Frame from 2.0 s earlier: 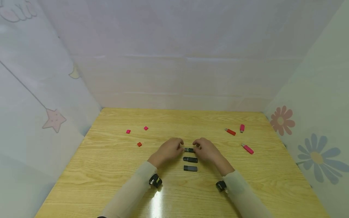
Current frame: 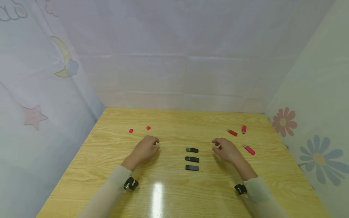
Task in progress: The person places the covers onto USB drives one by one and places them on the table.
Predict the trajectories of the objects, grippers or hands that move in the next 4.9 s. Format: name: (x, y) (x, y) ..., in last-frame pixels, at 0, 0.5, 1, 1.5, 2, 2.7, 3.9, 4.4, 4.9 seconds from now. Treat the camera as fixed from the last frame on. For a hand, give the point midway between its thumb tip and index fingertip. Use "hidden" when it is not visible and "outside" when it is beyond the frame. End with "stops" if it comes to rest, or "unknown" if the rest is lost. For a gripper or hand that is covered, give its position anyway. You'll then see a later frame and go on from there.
left hand: (163, 146) (159, 146) (154, 146) (151, 145) (146, 145) stops
right hand: (217, 146) (221, 148) (229, 148) (234, 149) (240, 149) (246, 148) (251, 147) (250, 144) (247, 141)

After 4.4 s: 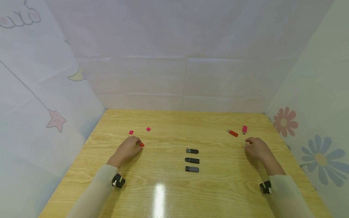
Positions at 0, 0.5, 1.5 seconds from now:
right hand: (250, 144) (248, 142) (243, 137)

